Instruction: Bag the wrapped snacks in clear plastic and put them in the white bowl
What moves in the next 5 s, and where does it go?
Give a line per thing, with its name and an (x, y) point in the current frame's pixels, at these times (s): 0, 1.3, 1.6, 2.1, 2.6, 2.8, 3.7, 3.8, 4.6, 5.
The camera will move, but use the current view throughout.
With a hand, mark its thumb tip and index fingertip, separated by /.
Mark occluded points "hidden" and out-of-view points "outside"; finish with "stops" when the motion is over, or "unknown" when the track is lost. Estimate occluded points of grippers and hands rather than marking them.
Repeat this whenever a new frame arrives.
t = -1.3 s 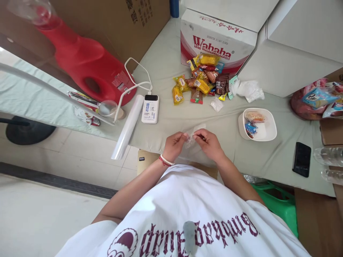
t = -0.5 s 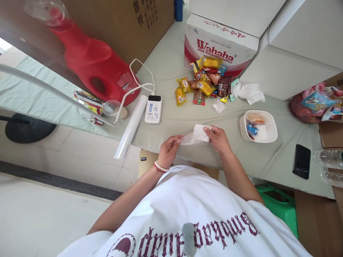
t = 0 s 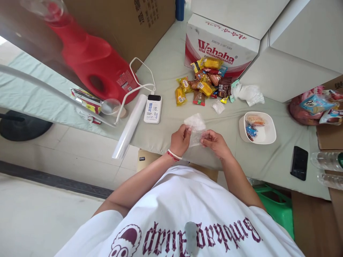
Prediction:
clear plastic sheet: (196, 128) (202, 135) (197, 134) (196, 136) (200, 140) (200, 138) (206, 129) (206, 129) (207, 139) (198, 132)
left hand: (190, 129)/(190, 132) (197, 121)/(193, 127) (187, 120)/(187, 129) (185, 123)/(185, 128) (189, 146)/(185, 147) (187, 140)/(183, 145) (189, 142)/(187, 143) (187, 141)/(186, 143) (197, 130)/(196, 133) (177, 122)/(175, 125)
right hand: (200, 140)/(203, 137) (199, 143)/(204, 128) (206, 128)/(206, 131) (210, 123)/(212, 126) (216, 117)/(219, 121) (224, 116)/(224, 120) (192, 141)/(191, 138) (193, 138)/(192, 139) (211, 135)/(210, 137) (220, 135)/(220, 135)

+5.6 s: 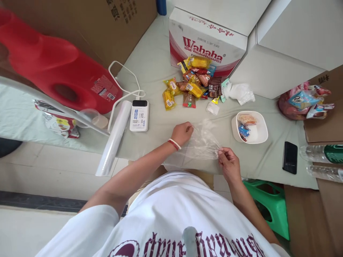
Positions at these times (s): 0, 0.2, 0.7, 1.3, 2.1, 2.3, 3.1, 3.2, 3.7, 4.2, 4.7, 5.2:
clear plastic sheet: (200, 143) (199, 146) (193, 142) (193, 143) (193, 143) (193, 143) (193, 143) (193, 143) (194, 131) (193, 127) (197, 135) (196, 136)
dark brown snack packet: (214, 88) (214, 88) (214, 88) (214, 88) (192, 136) (193, 136) (195, 136) (196, 135) (196, 135) (198, 136) (193, 135) (194, 135)
left hand: (194, 128)/(193, 132) (189, 124)/(189, 130) (170, 119)/(171, 121) (184, 145)/(185, 129) (185, 148)/(180, 126) (184, 148)/(179, 126) (178, 154)/(179, 135) (174, 162)/(180, 145) (171, 123)/(167, 124) (190, 140)/(199, 133) (183, 144)/(191, 141) (181, 135)/(177, 135)
right hand: (219, 151)/(219, 152) (224, 156)/(226, 153) (214, 119)/(213, 121) (219, 99)/(225, 92) (193, 140)/(188, 129) (192, 139)/(190, 128) (197, 152)/(196, 135) (201, 164)/(198, 150) (217, 131)/(214, 131) (197, 120)/(195, 115) (199, 141)/(192, 140) (197, 144)/(189, 140)

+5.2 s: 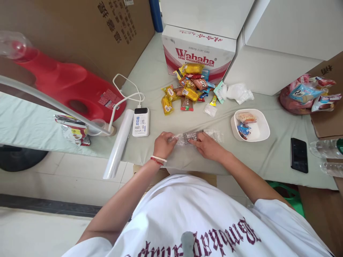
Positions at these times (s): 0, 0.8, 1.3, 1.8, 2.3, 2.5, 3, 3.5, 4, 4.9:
clear plastic sheet: (194, 137) (201, 135) (193, 131) (183, 134) (186, 132) (196, 134) (264, 130) (253, 130) (254, 130) (257, 130)
dark brown snack packet: (193, 137) (200, 135) (194, 133) (183, 135) (186, 132) (196, 134) (264, 129) (253, 130) (254, 130) (257, 130)
clear plastic sheet: hidden hidden hidden hidden hidden hidden hidden hidden (225, 93) (193, 141)
left hand: (179, 138)/(176, 138) (195, 135)/(198, 134) (196, 140)/(202, 137) (173, 140)/(175, 137) (182, 132)/(183, 125) (197, 134)/(196, 129) (192, 149)/(192, 146) (175, 152)/(175, 147) (173, 153)/(175, 151) (188, 141)/(187, 141)
right hand: (196, 146)/(188, 141) (208, 134)/(210, 133) (201, 127)/(198, 127) (179, 139)/(185, 134) (188, 136)/(188, 133) (204, 132)/(200, 129) (267, 124)/(268, 121) (258, 124)/(262, 123) (221, 88)/(225, 91) (198, 141)/(202, 142)

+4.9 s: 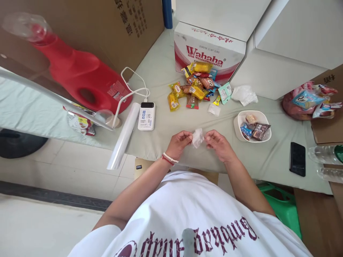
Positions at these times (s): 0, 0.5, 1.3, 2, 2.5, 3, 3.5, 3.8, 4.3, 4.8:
clear plastic sheet: (198, 138) (198, 139) (191, 135) (202, 136) (189, 142) (188, 144) (197, 141) (199, 144) (206, 146) (206, 149)
left hand: (194, 137)/(192, 138) (187, 138)/(186, 134) (169, 152)/(172, 151) (198, 133)/(195, 138) (186, 133)/(188, 139) (178, 142)/(174, 136) (184, 129)/(183, 134) (196, 131)/(191, 128) (194, 126)/(189, 129) (198, 128)/(196, 133)
right hand: (204, 138)/(206, 139) (213, 139)/(215, 139) (213, 131)/(215, 132) (203, 134)/(205, 131) (196, 136)/(198, 131) (194, 134)/(195, 135) (209, 130)/(209, 133) (208, 132)/(208, 134) (216, 133)/(216, 135) (217, 134)/(218, 137)

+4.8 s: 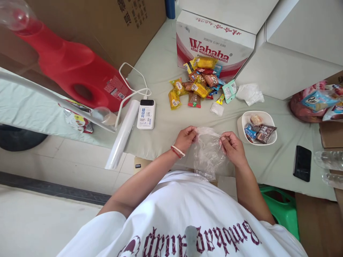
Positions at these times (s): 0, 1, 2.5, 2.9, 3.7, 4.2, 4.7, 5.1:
clear plastic sheet: (208, 151) (198, 140) (195, 139) (195, 139) (197, 124) stops
yellow wrapped snack: (200, 90) (200, 90) (195, 128) (197, 128) stops
left hand: (201, 129)/(198, 134) (184, 133)/(186, 130) (182, 140)/(180, 124) (175, 155)/(179, 138) (180, 127)/(181, 131) (181, 137)/(185, 133) (191, 129)/(198, 124) (191, 129)/(198, 123)

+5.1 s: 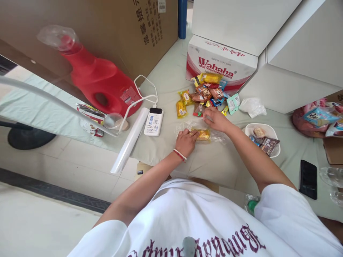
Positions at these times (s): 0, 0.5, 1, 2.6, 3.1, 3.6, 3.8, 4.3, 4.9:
clear plastic sheet: (200, 131) (197, 136) (198, 137) (268, 132) (254, 136) stops
yellow wrapped snack: (202, 135) (199, 137) (198, 137) (268, 132) (254, 136) stops
small folded clear plastic sheet: (221, 120) (221, 120) (221, 120) (221, 120) (221, 120) (200, 138) (200, 150) (209, 150) (206, 148)
left hand: (196, 138)/(202, 132) (175, 125)/(181, 124) (187, 135)/(184, 136) (192, 153)/(191, 139) (176, 155)/(174, 146) (187, 153)/(184, 150) (202, 149)/(198, 150) stops
right hand: (203, 121)/(202, 121) (204, 143)/(194, 142) (203, 142)/(195, 144) (269, 127)/(273, 125) (254, 121)/(252, 119) (201, 140)/(203, 141) (204, 150)/(204, 151) (211, 151)/(210, 151) (213, 149)/(212, 151)

